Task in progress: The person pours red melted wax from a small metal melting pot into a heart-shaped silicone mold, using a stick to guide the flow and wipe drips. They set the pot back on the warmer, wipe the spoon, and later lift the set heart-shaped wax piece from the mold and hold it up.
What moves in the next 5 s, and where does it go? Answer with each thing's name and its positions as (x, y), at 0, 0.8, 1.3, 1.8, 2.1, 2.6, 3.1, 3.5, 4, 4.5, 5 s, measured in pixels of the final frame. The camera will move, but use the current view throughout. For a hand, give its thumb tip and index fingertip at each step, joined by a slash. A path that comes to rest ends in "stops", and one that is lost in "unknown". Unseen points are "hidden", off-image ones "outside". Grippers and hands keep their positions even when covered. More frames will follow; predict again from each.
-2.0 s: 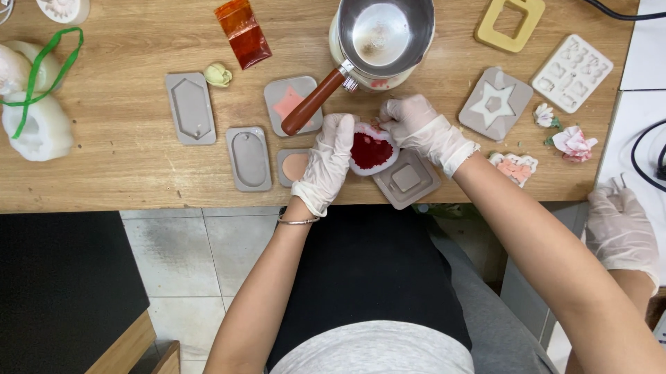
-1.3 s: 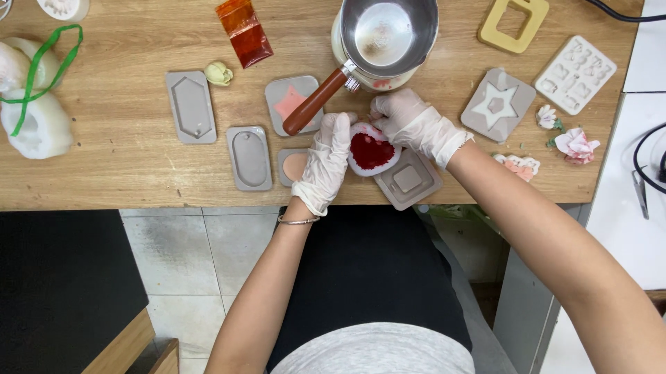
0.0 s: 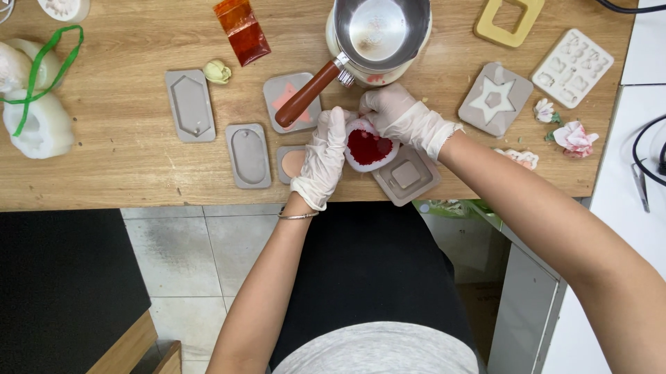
small folded white tissue: (363, 115) (398, 117) (393, 115) (387, 112) (385, 116) (377, 102) (402, 112) (414, 128) (435, 152) (422, 176) (430, 116)
left hand: (336, 116)/(346, 114) (348, 132)/(343, 120) (348, 103)/(348, 102) (344, 103)/(352, 108) (339, 108)/(348, 113) (345, 109)/(345, 107) (355, 116)/(354, 106) (358, 122)/(356, 117) (352, 127)/(340, 122) (370, 155)/(377, 143) (346, 136)/(352, 124)
right hand: (366, 117)/(363, 112) (401, 121)/(403, 113) (393, 115)/(397, 112) (392, 112)/(393, 108) (386, 116)/(388, 113) (381, 104)/(387, 100) (408, 116)/(411, 112) (422, 132)/(424, 131) (441, 157)/(442, 153) (421, 182)/(430, 177) (435, 124)/(448, 120)

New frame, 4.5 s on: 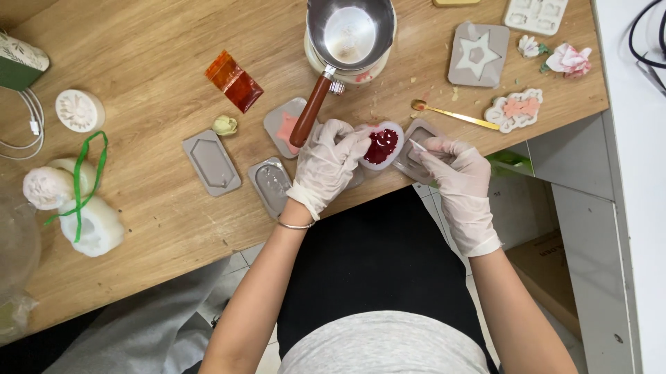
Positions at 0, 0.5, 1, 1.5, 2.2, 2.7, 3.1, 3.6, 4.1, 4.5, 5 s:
small folded white tissue: (417, 146) (402, 95) (377, 78) (383, 75) (372, 84) (394, 159) (391, 167) (387, 162) (384, 178) (374, 139) (340, 105)
left hand: (366, 146)/(368, 135) (340, 139)/(342, 128) (350, 79)/(354, 86) (357, 76)/(359, 82) (364, 74)/(370, 80) (387, 164)/(395, 161) (386, 164)/(392, 170) (386, 171)/(390, 172) (377, 164)/(381, 166) (360, 164)/(355, 149) (298, 96)/(341, 101)
right hand: (418, 152)/(425, 145) (408, 99)/(418, 92) (379, 82)/(385, 84) (385, 78)/(390, 80) (375, 87)/(381, 90) (402, 164)/(404, 163) (395, 171)/(397, 172) (397, 168)/(396, 166) (393, 176)/(391, 173) (386, 142)/(387, 131) (355, 107)/(345, 105)

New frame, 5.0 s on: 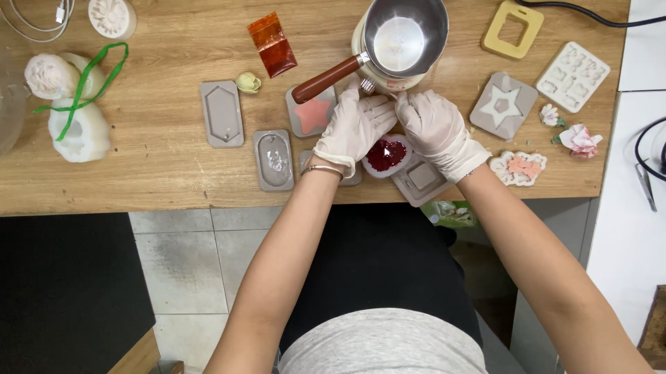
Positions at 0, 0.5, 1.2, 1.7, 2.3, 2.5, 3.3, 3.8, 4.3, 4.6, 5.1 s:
long gold spoon: (492, 161) (492, 161) (492, 161) (492, 161) (492, 161) (492, 161) (492, 161) (492, 161) (476, 156) (477, 191) (435, 186)
small folded white tissue: (394, 96) (391, 99) (398, 101) (386, 102) (408, 167) (398, 180) (443, 195) (501, 157) (499, 141) stops
left hand: (351, 75)/(386, 98) (352, 84)/(386, 100) (349, 86)/(384, 101) (336, 77)/(379, 98) (355, 145)/(379, 167) (363, 149)/(387, 173) (380, 169)/(388, 171) (363, 187)/(362, 156) (318, 194)/(316, 173) (324, 200)/(323, 180) (316, 202)/(317, 186)
right hand: (407, 104)/(401, 96) (403, 111)/(397, 99) (411, 106)/(410, 101) (392, 112)/(393, 108) (410, 174)/(419, 169) (395, 184)/(402, 182) (443, 191)/(443, 187) (489, 154)/(499, 154) (478, 168)/(494, 166) (479, 186)/(487, 187) (441, 197)/(442, 192)

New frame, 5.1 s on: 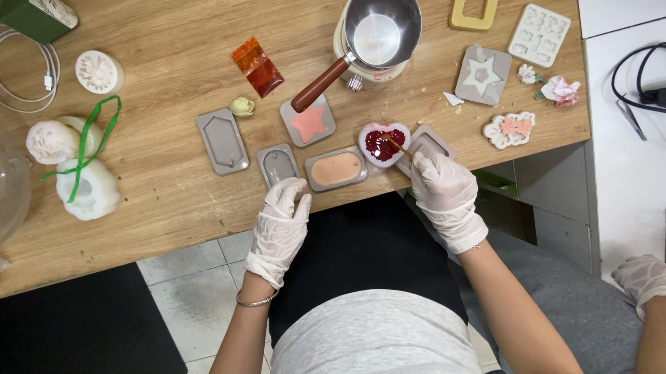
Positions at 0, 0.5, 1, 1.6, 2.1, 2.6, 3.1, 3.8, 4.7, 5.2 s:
long gold spoon: (402, 149) (405, 156) (409, 160) (413, 147) (400, 154) (397, 159) (416, 167) (421, 172) (413, 165) (411, 162)
left hand: (307, 198)/(304, 184) (308, 200)/(304, 186) (309, 201)/(304, 188) (309, 201)/(305, 189) (310, 202)/(306, 190) (310, 203)/(305, 190) (314, 202)/(308, 189) (323, 199)/(317, 185) (391, 149)/(407, 160) (388, 143)/(412, 163)
right hand: (417, 164)/(416, 158) (423, 171)/(423, 169) (426, 173)/(429, 170) (433, 162)/(435, 159) (415, 164)/(416, 161) (412, 174)/(415, 169) (430, 181)/(435, 177) (432, 184)/(436, 181) (420, 191)/(421, 189) (419, 193)/(419, 192)

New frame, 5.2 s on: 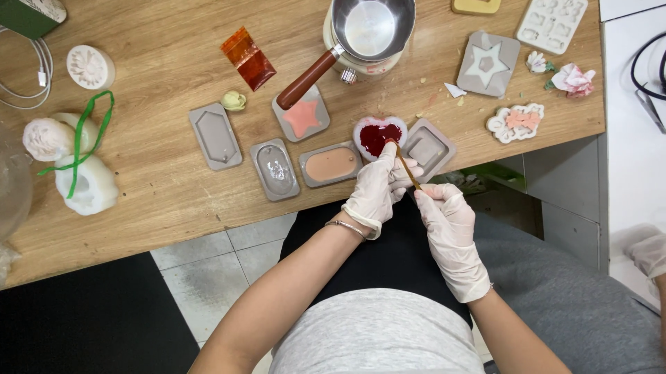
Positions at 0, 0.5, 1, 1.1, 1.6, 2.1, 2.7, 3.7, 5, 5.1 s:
long gold spoon: (407, 169) (414, 160) (408, 156) (402, 157) (404, 155) (409, 156) (408, 170) (410, 152) (413, 158) (409, 162)
left hand: (389, 141)/(413, 163) (384, 143)/(411, 165) (376, 146)/(382, 167) (381, 145)/(381, 166) (376, 147)/(359, 152) (373, 147)/(361, 145) (388, 149)/(402, 154) (376, 146)/(365, 147) (325, 159)/(328, 143) (311, 174)/(317, 152)
right hand: (419, 196)/(419, 194) (425, 187)/(431, 183) (424, 181)/(431, 176) (417, 181)/(422, 175) (420, 182)/(426, 176) (425, 179)/(430, 176) (420, 196)/(420, 188) (426, 179)/(430, 174) (427, 181)/(431, 179) (424, 187)/(428, 181)

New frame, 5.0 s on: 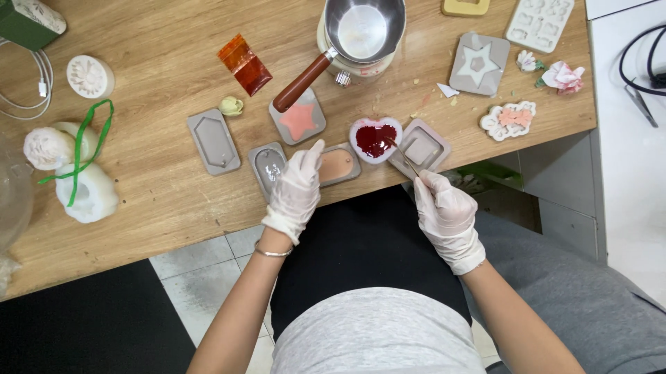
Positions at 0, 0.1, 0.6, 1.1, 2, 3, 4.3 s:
heart-shaped silicone mold with red wax: (376, 139) (376, 139) (376, 139) (376, 139) (351, 144) (345, 138) (186, 70)
long gold spoon: (405, 157) (401, 161) (474, 131) (449, 118) (430, 118) (430, 118) hidden
left hand: (317, 161)/(320, 145) (305, 176)/(309, 155) (305, 208)/(266, 176) (345, 221)/(282, 183) (331, 140)/(328, 122) (325, 133)/(328, 117) (140, 69)/(153, 50)
right hand: (418, 179)/(421, 176) (415, 185)/(419, 179) (492, 152)/(494, 156) (457, 141)/(465, 137) (370, 135)/(372, 124) (365, 129)/(360, 122) (197, 42)/(192, 39)

